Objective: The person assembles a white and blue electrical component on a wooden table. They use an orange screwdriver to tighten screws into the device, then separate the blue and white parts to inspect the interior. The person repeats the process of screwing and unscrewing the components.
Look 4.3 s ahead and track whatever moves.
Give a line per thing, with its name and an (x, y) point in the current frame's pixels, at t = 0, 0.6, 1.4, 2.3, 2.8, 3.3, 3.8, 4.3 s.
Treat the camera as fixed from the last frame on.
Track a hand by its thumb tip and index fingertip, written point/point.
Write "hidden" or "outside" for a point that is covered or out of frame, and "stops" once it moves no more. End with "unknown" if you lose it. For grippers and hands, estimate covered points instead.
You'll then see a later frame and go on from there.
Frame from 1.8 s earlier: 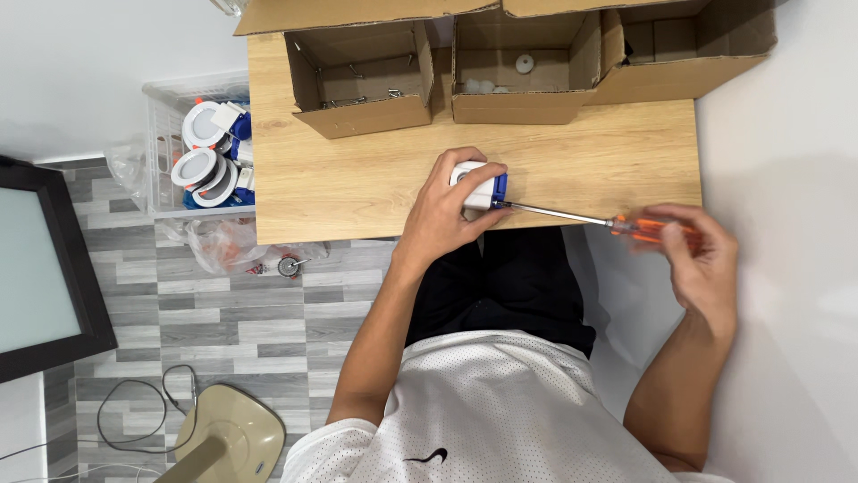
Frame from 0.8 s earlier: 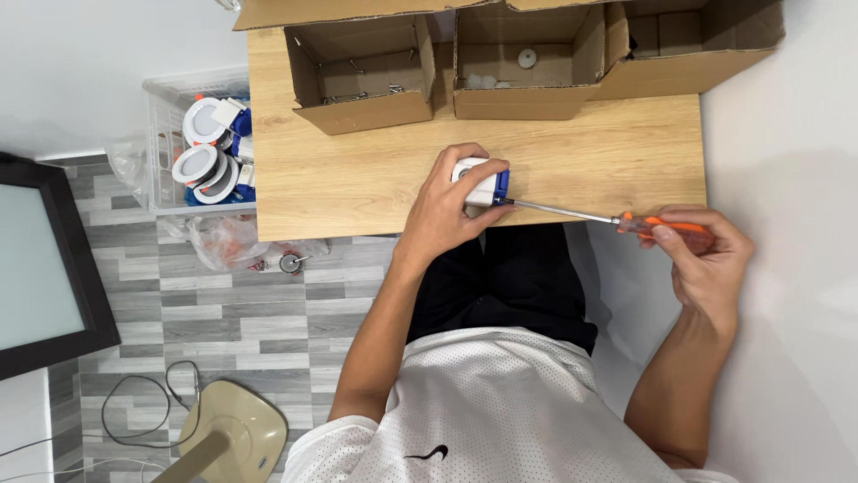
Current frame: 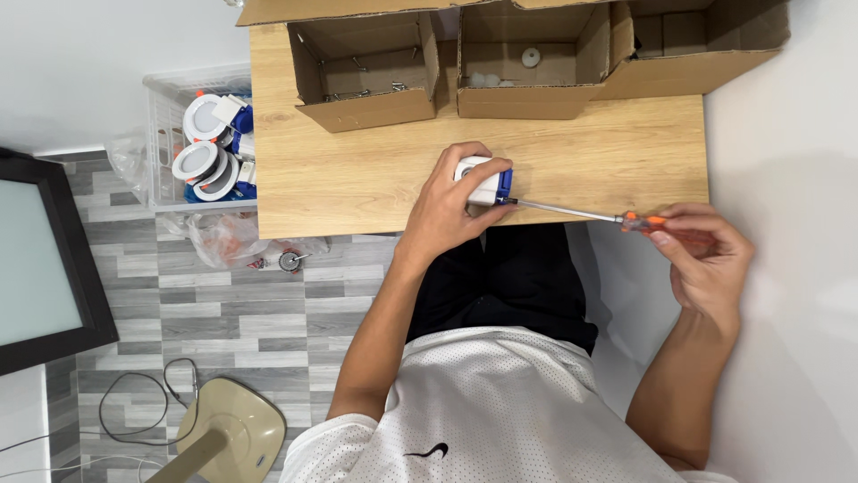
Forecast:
orange-handled screwdriver: (619, 219) (618, 221) (621, 232) (594, 234) (633, 212) (640, 217) (645, 221) (630, 224)
small metal screw: (508, 200) (508, 200) (512, 195) (436, 205) hidden hidden hidden hidden
left hand: (515, 205)/(507, 165) (514, 206)/(506, 165) (518, 217)/(509, 161) (418, 200)/(432, 206) (351, 70)/(354, 72) (406, 107)/(409, 86) (512, 206)/(500, 159) (517, 221)/(501, 187)
right hand: (654, 236)/(670, 228) (655, 239)/(669, 233) (650, 265)/(677, 284) (615, 261)/(640, 282) (655, 253)/(673, 271) (671, 244)/(699, 225) (714, 236)/(714, 229) (692, 234)/(703, 226)

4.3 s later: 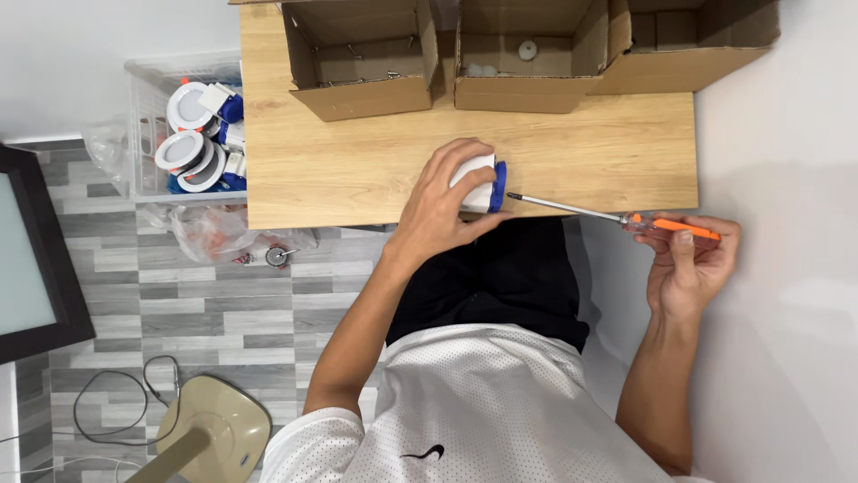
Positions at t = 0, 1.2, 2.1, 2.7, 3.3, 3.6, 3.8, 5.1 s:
orange-handled screwdriver: (621, 219) (603, 218) stops
right hand: (681, 228)/(691, 222) (670, 206)/(661, 227) (658, 211)/(654, 211) (665, 203)/(647, 214) (647, 227)/(658, 207) (655, 213)/(652, 221) (650, 226)/(659, 216) (649, 226)/(655, 219)

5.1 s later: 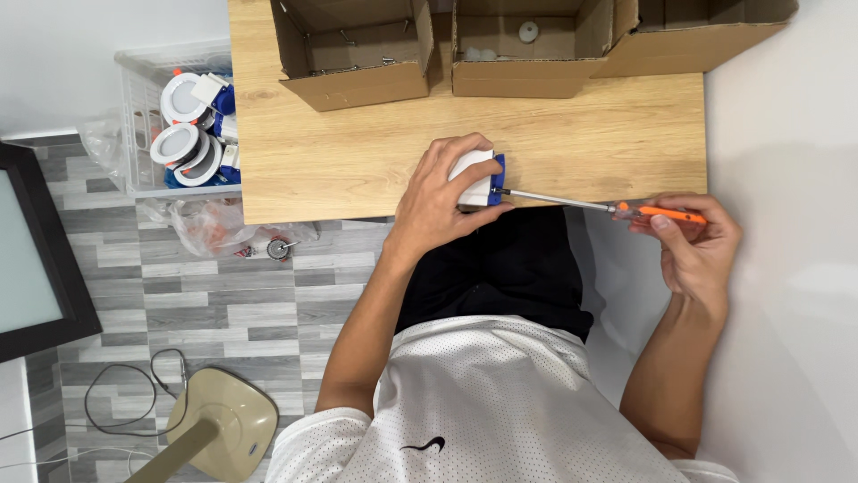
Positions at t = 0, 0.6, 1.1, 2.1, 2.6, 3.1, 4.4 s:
orange-handled screwdriver: (609, 208) (608, 211) (606, 214) (610, 211) (608, 215) (610, 215) (583, 230)
small metal screw: (496, 189) (496, 189) (496, 189) (496, 189) (496, 189) (496, 189) (493, 208)
left hand: (510, 203)/(500, 167) (509, 203)/(499, 168) (511, 203)/(498, 168) (510, 203)/(500, 167) (510, 203)/(499, 167) (511, 203)/(498, 167) (454, 232)/(465, 172)
right hand: (657, 215)/(663, 207) (655, 210)/(654, 211) (657, 208)/(648, 215) (649, 225)/(665, 215) (653, 219)/(652, 215) (665, 208)/(648, 215) (617, 245)/(623, 235)

